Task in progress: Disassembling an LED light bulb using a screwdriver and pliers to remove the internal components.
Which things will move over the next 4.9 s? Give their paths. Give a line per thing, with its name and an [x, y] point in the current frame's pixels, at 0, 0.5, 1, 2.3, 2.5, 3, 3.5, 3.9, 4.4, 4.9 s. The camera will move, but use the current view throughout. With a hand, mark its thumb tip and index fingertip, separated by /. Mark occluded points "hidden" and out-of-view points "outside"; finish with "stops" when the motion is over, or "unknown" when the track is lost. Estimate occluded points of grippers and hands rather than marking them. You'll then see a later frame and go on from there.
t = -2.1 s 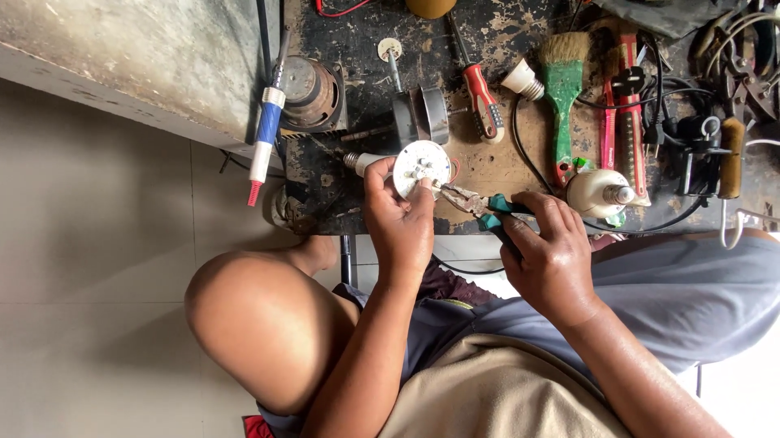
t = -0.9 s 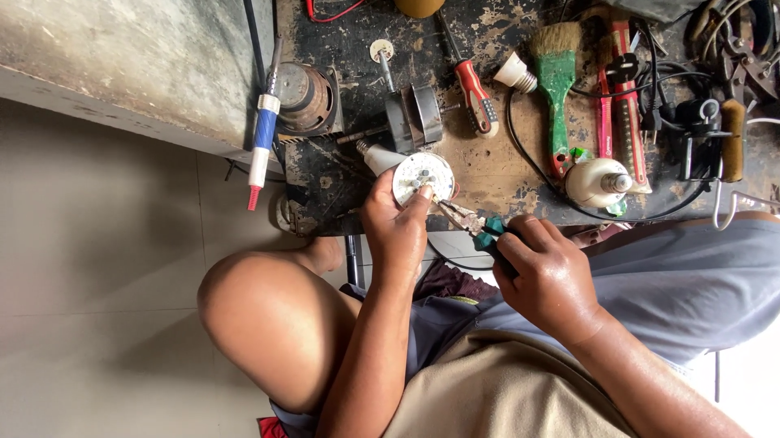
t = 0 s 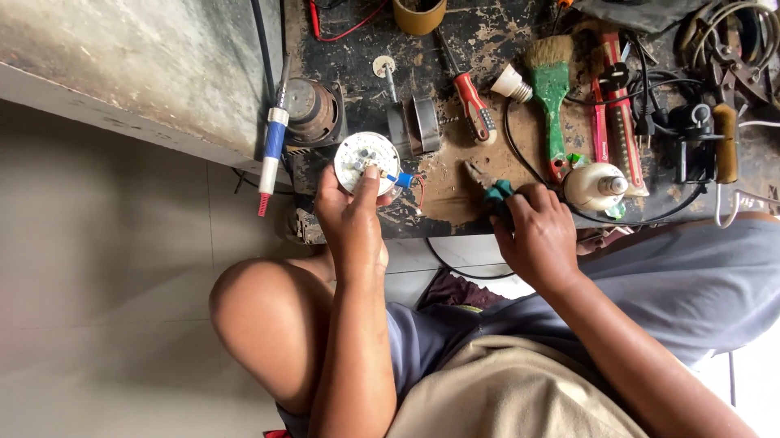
teal-handled pliers: [492, 190] [504, 177] stops
round white LED board: [367, 163] [382, 164] [393, 161] [442, 143] [444, 148] [447, 144] [449, 149] stops
white bulb housing with screw base: [388, 190] [411, 178] [424, 179] [459, 193] [466, 196] [469, 192] [449, 186] [466, 196] stops
blue cylindrical battery: [403, 180] [420, 170] [429, 177] [467, 166] [475, 165] [471, 165] [469, 176] [476, 172] [477, 176] [479, 179]
left hand: [375, 166]/[362, 157] [379, 167]/[370, 162] [383, 166]/[383, 160] [456, 187]/[463, 159] [463, 183]/[466, 164] [455, 172]/[458, 170] [428, 164]/[433, 164] [444, 180]/[460, 172] [451, 184]/[464, 174] [453, 172]/[455, 176]
right hand: [495, 216]/[512, 210] [427, 210]/[441, 167] [460, 187]/[450, 178] [484, 157]/[486, 143] [495, 151]/[492, 142] [489, 157]/[484, 150] [489, 170]/[484, 165] [494, 170]/[489, 168] [496, 169]/[491, 168] [501, 176]/[499, 176]

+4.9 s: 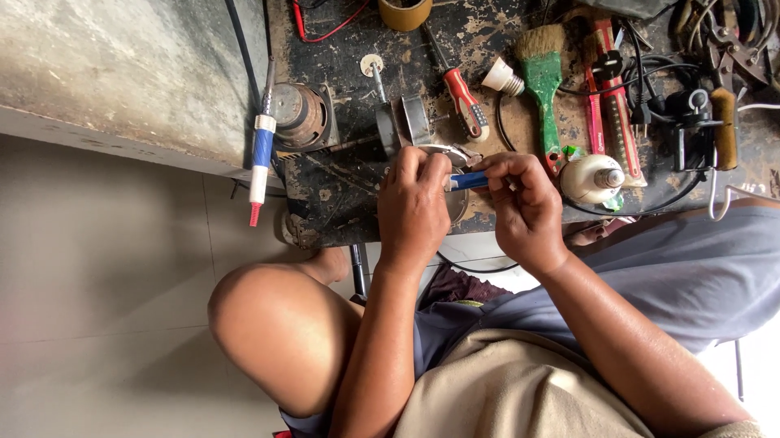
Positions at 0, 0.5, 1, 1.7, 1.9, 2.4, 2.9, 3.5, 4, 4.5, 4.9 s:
round white LED board: [441, 153] [436, 148] [443, 163] [443, 142] [465, 141] [462, 129] [458, 135] [458, 140] [437, 87] [466, 79] [485, 79]
white bulb housing with screw base: [456, 203] [447, 190] [436, 196] [422, 193] [394, 172] [394, 172] [394, 172] [436, 187] [440, 141] [469, 140] [478, 139]
blue cylindrical battery: [469, 180] [523, 175] [565, 95] [560, 58] [560, 55] [560, 49] [558, 43] [555, 43] [561, 41] [568, 39] [568, 39]
left hand: [443, 173]/[445, 178] [435, 177]/[439, 170] [426, 191]/[428, 165] [434, 129]/[438, 124] [456, 139]/[457, 136] [453, 153]/[460, 140] [448, 163]/[459, 147] [434, 159]/[462, 146] [422, 118]/[433, 97] [447, 106]/[462, 83] [466, 104]/[476, 81]
right hand: [492, 177]/[490, 177] [557, 165]/[558, 158] [590, 99]/[613, 66] [561, 28]/outside [555, 39]/outside [553, 45]/[550, 17] [554, 47]/[555, 3] [551, 50]/[550, 4] [518, 47]/[516, 16] [500, 102]/[468, 54] [487, 122]/[486, 48]

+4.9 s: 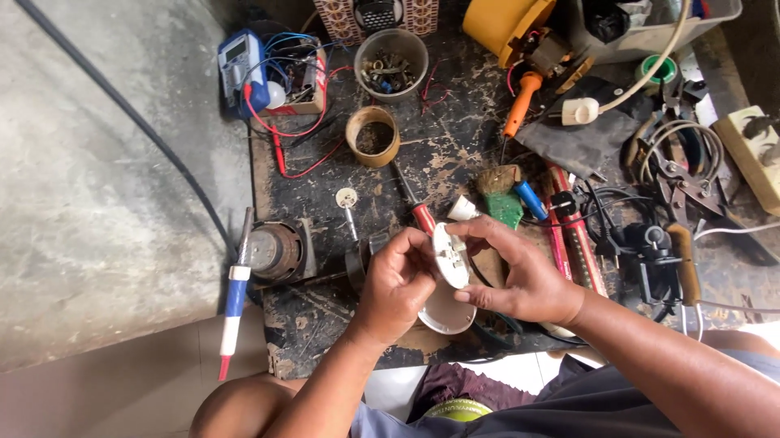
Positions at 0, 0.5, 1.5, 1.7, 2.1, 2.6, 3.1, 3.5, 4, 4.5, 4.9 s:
round white LED board: [450, 255] [461, 241] [459, 240] [458, 238] [455, 241] [449, 256] [444, 278] [441, 289] [400, 264] [383, 267] [391, 308]
white bulb housing with screw base: [447, 309] [464, 280] [464, 280] [464, 278] [462, 281] [455, 296] [448, 294] [442, 292] [436, 289] [429, 270] [436, 276]
grey metal motor housing: [360, 263] [360, 263] [360, 263] [360, 263] [360, 263] [360, 263] [360, 263] [360, 263] [360, 263] [367, 257] [372, 252]
left hand: [434, 275]/[441, 258] [437, 268]/[441, 248] [442, 264]/[441, 245] [441, 261]/[438, 244] [444, 263]/[440, 248] [430, 275]/[428, 268] [422, 302]/[430, 296] [426, 308]/[422, 312] [390, 285]/[390, 285] [351, 269]/[355, 261] [364, 289]/[358, 223]
right hand: [454, 301]/[449, 229] [459, 277]/[466, 209] [458, 275]/[469, 206] [461, 275]/[481, 197] [460, 276]/[474, 201] [474, 286]/[465, 228] [455, 302]/[442, 240] [451, 321]/[432, 254] [452, 303]/[442, 240] [470, 280]/[444, 241] [481, 283]/[450, 247]

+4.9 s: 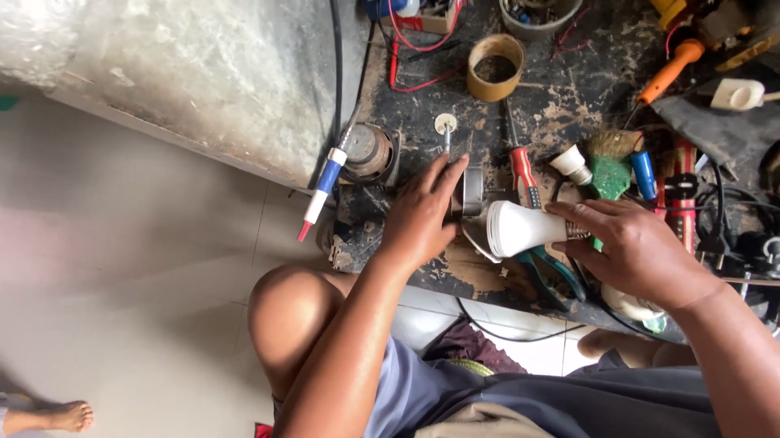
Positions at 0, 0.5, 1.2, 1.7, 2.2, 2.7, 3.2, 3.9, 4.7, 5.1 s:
round white LED board: [478, 240] [478, 240] [478, 240] [478, 240] [478, 240] [471, 224] [458, 247] [472, 245] [464, 239] [459, 224]
white bulb housing with screw base: [524, 229] [513, 235] [515, 242] [530, 252] [546, 242] [551, 244] [546, 239] [539, 253] stops
grey metal motor housing: [463, 191] [461, 165] [463, 147] stops
left hand: [441, 224]/[463, 155] [445, 193]/[460, 130] [368, 231]/[353, 191] outside unknown
right hand: [568, 250]/[550, 205] [550, 253]/[538, 214] [548, 251]/[536, 210] [552, 253]/[544, 210] [548, 242]/[541, 212] [555, 242]/[541, 206] [559, 239]/[542, 200] [536, 239]/[534, 212] [539, 240]/[540, 220] [532, 242]/[532, 235]

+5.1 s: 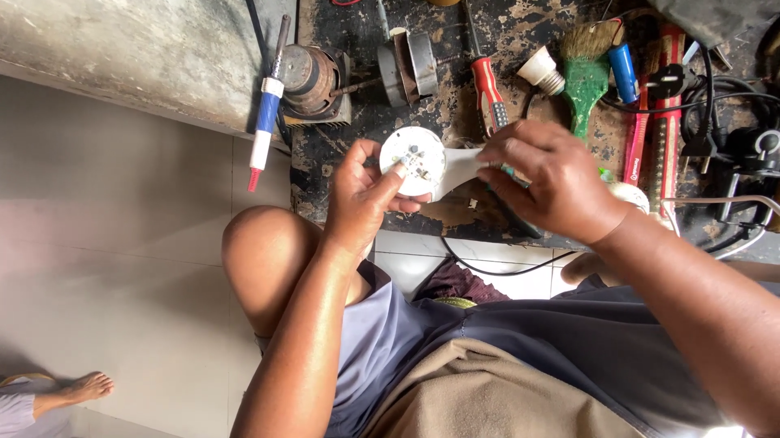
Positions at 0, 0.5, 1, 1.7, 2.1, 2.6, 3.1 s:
round white LED board: [412, 161] [438, 184] [423, 172] [420, 165] [425, 167] [412, 164] [409, 163]
white bulb housing with screw base: [458, 168] [475, 168] stops
green paintbrush with red tip: [584, 92] [584, 92] [584, 92] [625, 69] [542, 152] [585, 98] [577, 100]
left hand: [401, 170]/[394, 154] [429, 188]/[425, 162] [419, 182]/[417, 138] [407, 168]/[412, 136] [421, 177]/[420, 138] [411, 172]/[412, 132] [410, 170]/[408, 129]
right hand: [487, 169]/[485, 161] [458, 198]/[463, 196] [562, 131]/[544, 129] [618, 84]/[630, 82] [553, 159]/[566, 134] [592, 118]/[562, 115] [689, 108]/[717, 57]

